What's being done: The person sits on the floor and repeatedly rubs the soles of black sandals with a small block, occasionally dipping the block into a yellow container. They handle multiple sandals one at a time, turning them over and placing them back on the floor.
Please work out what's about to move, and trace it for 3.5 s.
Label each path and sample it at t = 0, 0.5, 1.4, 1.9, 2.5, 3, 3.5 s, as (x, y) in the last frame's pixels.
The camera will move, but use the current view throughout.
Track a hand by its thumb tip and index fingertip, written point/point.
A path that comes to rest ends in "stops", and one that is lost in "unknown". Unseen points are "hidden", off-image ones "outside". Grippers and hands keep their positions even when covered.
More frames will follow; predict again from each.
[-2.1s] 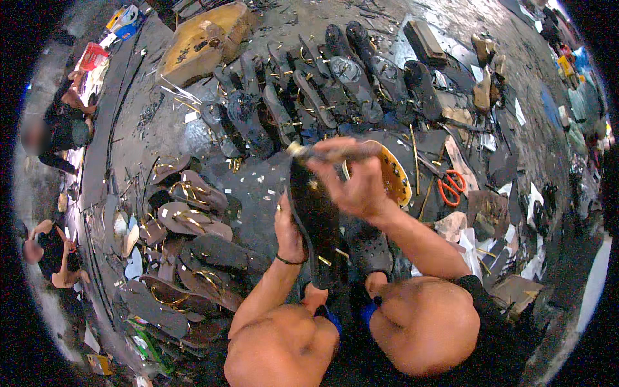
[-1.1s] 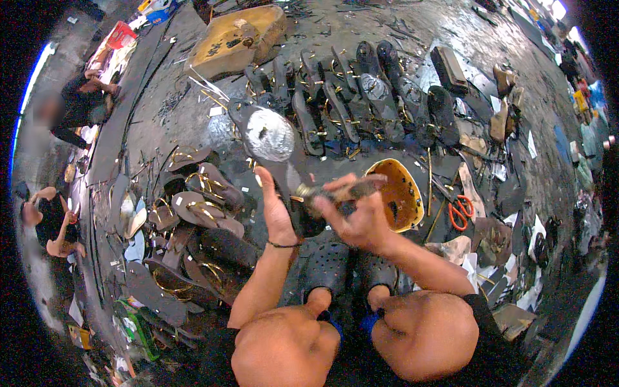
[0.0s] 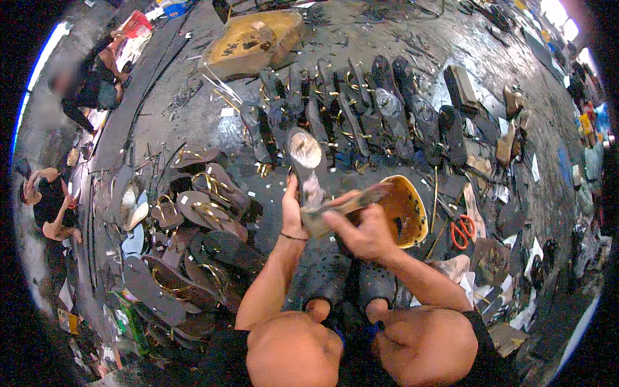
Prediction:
wooden-handled glue brush: (343, 206) (422, 203) (431, 237) (404, 213) (375, 178) (404, 177) (374, 182)
black sandal with gold straps: (308, 174) (293, 135) stops
black sandal with gold straps: (235, 252) (235, 252) (237, 255) (316, 250) (334, 218) (318, 259) (307, 175)
left hand: (289, 175)/(310, 172) (272, 148)/(283, 148) (268, 261)/(252, 258) (332, 242)/(329, 226) (306, 199)/(324, 195) (297, 233)/(339, 241) (273, 170)/(315, 168)
right hand: (329, 216)/(332, 209) (411, 206)/(416, 202) (421, 241)/(431, 238) (397, 219)/(395, 213) (362, 184)/(366, 176) (396, 176)/(388, 172) (353, 192)/(360, 183)

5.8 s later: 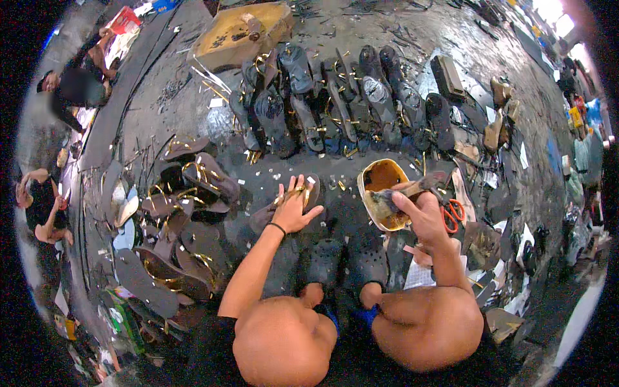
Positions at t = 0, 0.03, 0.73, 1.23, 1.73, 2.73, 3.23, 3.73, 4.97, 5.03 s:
wooden-handled glue brush: (406, 192) (404, 190) (354, 147) (357, 171) (338, 184) (340, 166) (373, 155) (364, 181) (390, 190) (390, 185)
black sandal with gold straps: (285, 205) (287, 200) (338, 201) (310, 235) (321, 149) (290, 147) (287, 146) (291, 149) (349, 129) (352, 129)
left hand: (321, 207)/(311, 183) (321, 203)/(312, 180) (297, 173)/(324, 171) (282, 190)/(317, 197) (300, 163)/(315, 157) (255, 154)/(285, 150) (253, 154)/(283, 150) (263, 149)/(299, 147) (331, 179)/(334, 165) (299, 179)/(302, 171)
right hand: (397, 197)/(395, 195) (392, 193)/(390, 191) (336, 157)/(341, 144) (357, 165)/(347, 164) (326, 210)/(342, 203) (319, 180)/(324, 166) (345, 162)/(350, 156) (348, 176)/(345, 175) (384, 190)/(369, 188) (384, 174)/(376, 170)

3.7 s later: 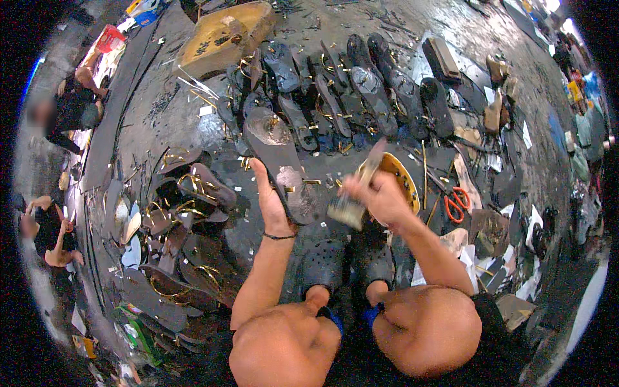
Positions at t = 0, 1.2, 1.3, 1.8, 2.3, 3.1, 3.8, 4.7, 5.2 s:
wooden-handled glue brush: (360, 186) (388, 190) (389, 185) (387, 89) (429, 185) (340, 172) (372, 150) (343, 180) (388, 183)
black sandal with gold straps: (279, 163) (343, 135) (346, 135) (320, 60) stops
black sandal with gold straps: (213, 187) (213, 187) (213, 187) (211, 181) (274, 209) (312, 215) (299, 253) (277, 159) (310, 112)
left hand: (254, 162)/(290, 155) (324, 187)/(327, 172) (295, 188)/(297, 179) (244, 197)/(236, 191) (276, 218)/(266, 209) (283, 185)/(300, 179) (280, 244)/(315, 248) (249, 162)/(289, 162) (291, 125)/(300, 124)
right hand: (342, 181)/(340, 180) (383, 191)/(368, 190) (381, 175)/(373, 171) (375, 83)/(372, 92) (416, 192)/(425, 188) (325, 187)/(328, 177) (363, 148)/(352, 146) (329, 184)/(333, 179) (373, 189)/(376, 182)

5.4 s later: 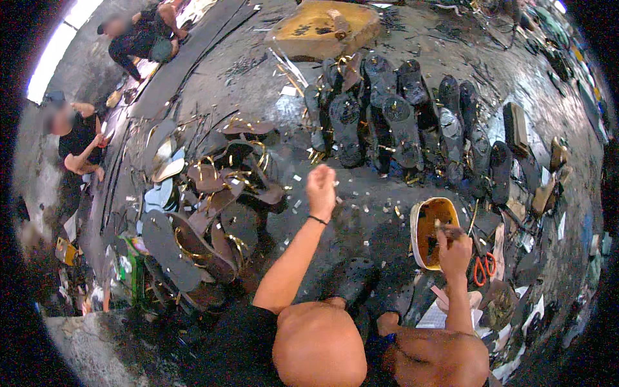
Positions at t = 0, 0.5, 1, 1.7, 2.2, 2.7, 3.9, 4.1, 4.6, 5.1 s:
wooden-handled glue brush: (447, 232) (454, 267) (468, 247) (415, 209) (414, 216) (424, 200) (450, 172) (466, 184) (455, 261) (424, 214)
black sandal with gold straps: (242, 230) (344, 244) (349, 249) (378, 244) (358, 255) (369, 174) (431, 136) stops
black sandal with gold straps: (237, 155) (237, 155) (237, 155) (237, 155) (237, 155) (237, 155) (237, 155) (248, 149) (338, 241) (357, 226)
left hand: (331, 170)/(324, 166) (307, 267)/(311, 260) (358, 266)/(356, 242) (355, 203)/(375, 203) (345, 207)/(375, 217) (336, 159)/(371, 167) (289, 140)/(288, 119) (278, 157)/(283, 143) (326, 281)/(328, 253) (339, 187)/(350, 188)
right hand: (444, 233)/(451, 230) (446, 268)/(455, 270) (476, 244)/(466, 238) (399, 213)/(405, 202) (415, 214)/(409, 209) (408, 204)/(414, 198) (439, 166)/(439, 172) (458, 184)/(457, 188) (448, 265)/(460, 257) (410, 220)/(414, 212)

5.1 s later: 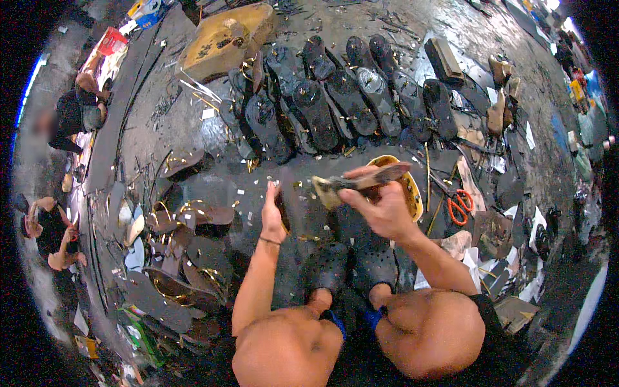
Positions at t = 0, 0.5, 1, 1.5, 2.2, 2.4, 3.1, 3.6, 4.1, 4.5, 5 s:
wooden-handled glue brush: (358, 183) (341, 179) (348, 164) (339, 189) (357, 171) (312, 215) (412, 192) (402, 177) (422, 224) (344, 167) (333, 196)
black sandal with gold straps: (300, 218) (315, 214) (313, 202) (300, 187) (284, 166) (297, 178) (244, 129) stops
black sandal with gold straps: (184, 163) (184, 163) (184, 163) (184, 163) (184, 163) (184, 163) (174, 168) (283, 189) (302, 254) (300, 215) (301, 207)
left hand: (276, 186)/(289, 182) (275, 197)/(302, 187) (268, 193)/(291, 178) (265, 198)/(306, 194) (243, 171)/(286, 161) (276, 186)/(302, 183) (215, 171)/(211, 166) (265, 248)/(258, 223) (345, 254)/(338, 227) (295, 179)/(317, 174) (283, 195)/(303, 183)
right hand: (344, 194)/(346, 184) (329, 199)/(332, 188) (330, 174)/(331, 163) (322, 200)/(326, 190) (343, 176)/(349, 172) (310, 216)/(313, 208) (403, 192)/(404, 189) (397, 182)/(405, 176) (416, 230)/(422, 220) (335, 180)/(341, 165) (319, 199)/(322, 192)

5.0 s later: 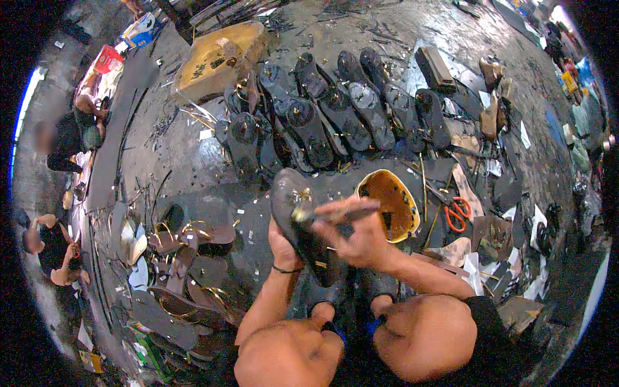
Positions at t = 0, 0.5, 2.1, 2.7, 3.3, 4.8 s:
wooden-handled glue brush: (334, 213) (330, 202) (314, 230) (409, 190) (435, 214) (368, 190)
black sandal with gold straps: (303, 224) (294, 224) (274, 200) (209, 162) stops
black sandal with gold straps: (207, 234) (207, 234) (207, 234) (207, 234) (232, 215) (315, 262)
left hand: (286, 212)/(305, 199) (270, 209)/(294, 200) (260, 206)/(278, 198) (205, 196)/(201, 195) (223, 246)/(218, 236) (289, 232)/(323, 231)
right hand: (321, 216)/(323, 209) (325, 204)/(323, 204) (301, 244)/(303, 237) (400, 193)/(403, 185) (422, 225)/(431, 220) (359, 188)/(352, 190)

